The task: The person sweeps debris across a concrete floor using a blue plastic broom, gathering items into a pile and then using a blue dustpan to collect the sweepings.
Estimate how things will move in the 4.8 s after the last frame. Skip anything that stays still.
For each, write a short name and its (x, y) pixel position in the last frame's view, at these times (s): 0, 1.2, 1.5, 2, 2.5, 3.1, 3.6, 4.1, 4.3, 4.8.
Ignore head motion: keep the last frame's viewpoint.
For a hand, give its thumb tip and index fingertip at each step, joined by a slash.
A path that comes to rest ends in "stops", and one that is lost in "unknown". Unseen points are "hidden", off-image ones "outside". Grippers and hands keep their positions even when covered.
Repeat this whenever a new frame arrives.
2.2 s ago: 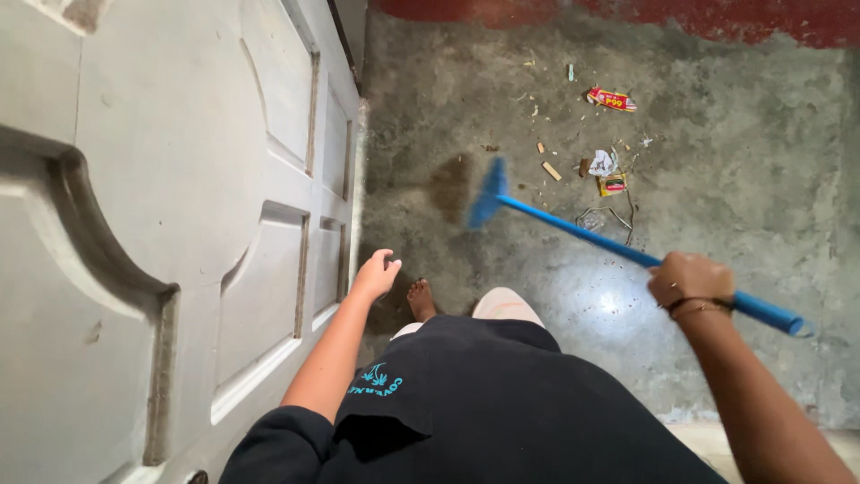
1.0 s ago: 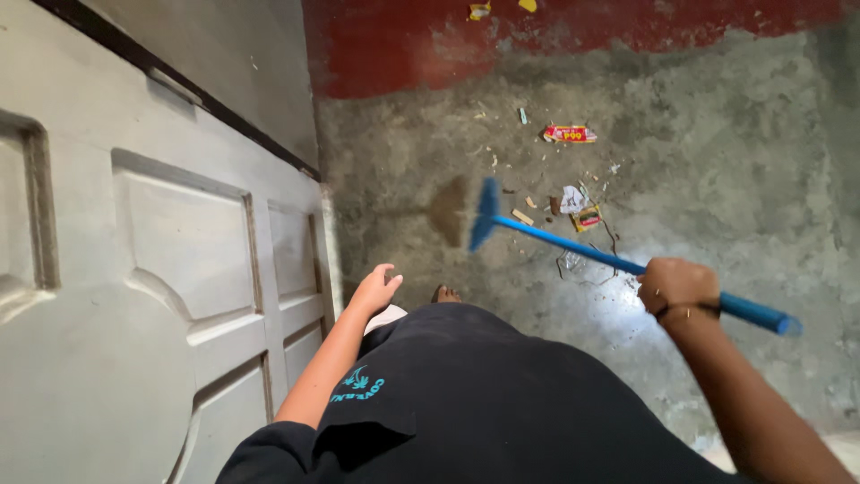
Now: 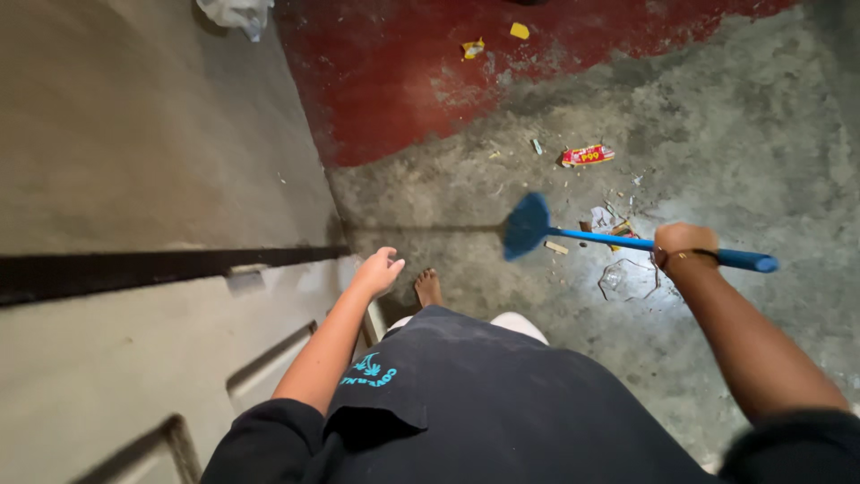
blue plastic broom: (625, 242) (610, 167) (527, 121) (431, 69) (530, 12) outside outside outside outside (368, 11)
left hand: (402, 263)/(391, 252) (395, 145)/(386, 138) (385, 125)/(377, 119) (344, 73)/(338, 69) (323, 28)/(316, 26) (296, 9)/(286, 10) (304, 10)/(292, 13) (317, 13)/(306, 19) (319, 38)/(308, 45) (312, 50)/(300, 57)
right hand: (665, 247)/(667, 247) (652, 188)/(655, 193) (563, 141)/(578, 156) (477, 77)/(479, 84) (574, 3)/(577, 15) outside outside outside outside outside

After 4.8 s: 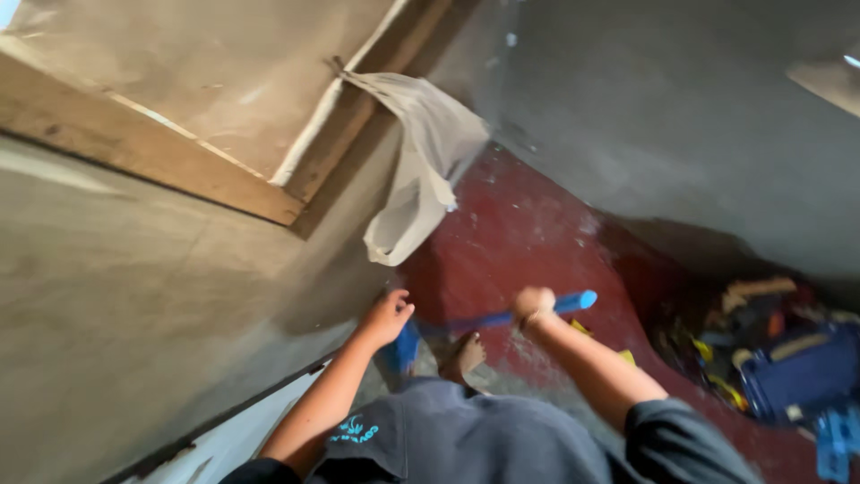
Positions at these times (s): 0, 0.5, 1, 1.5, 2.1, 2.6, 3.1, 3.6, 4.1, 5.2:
blue plastic broom: (481, 323) (581, 260) (623, 319) (548, 187) (599, 263) (560, 177) (578, 245) (577, 252) (545, 245) (554, 269)
left hand: (412, 307)/(406, 293) (456, 265)/(453, 251) (484, 229)/(485, 216) (466, 215)/(466, 204) (488, 207)/(488, 196) (474, 197)/(473, 186) (474, 192)/(474, 182) (485, 188)/(486, 177) (487, 199)/(489, 189) (506, 217)/(512, 207)
right hand: (517, 318)/(519, 314) (614, 293)/(612, 294) (639, 365)/(646, 376) (568, 211)/(569, 213) (617, 295)/(624, 317) (597, 192)/(601, 196) (597, 276)/(603, 296) (597, 291)/(598, 297) (568, 294)/(571, 312) (557, 328)/(554, 341)

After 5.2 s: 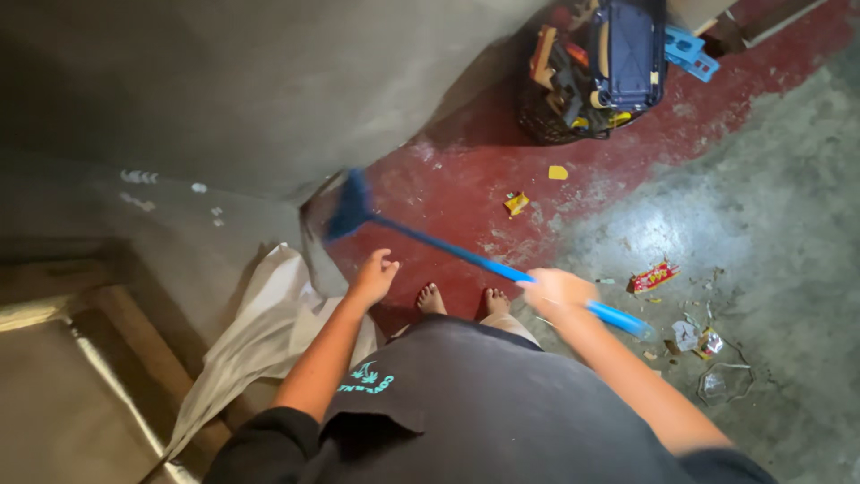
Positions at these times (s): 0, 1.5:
blue plastic broom: (468, 257) (610, 238)
left hand: (396, 263)/(387, 250) (416, 269)/(407, 255)
right hand: (525, 285)/(534, 288) (645, 275)/(657, 277)

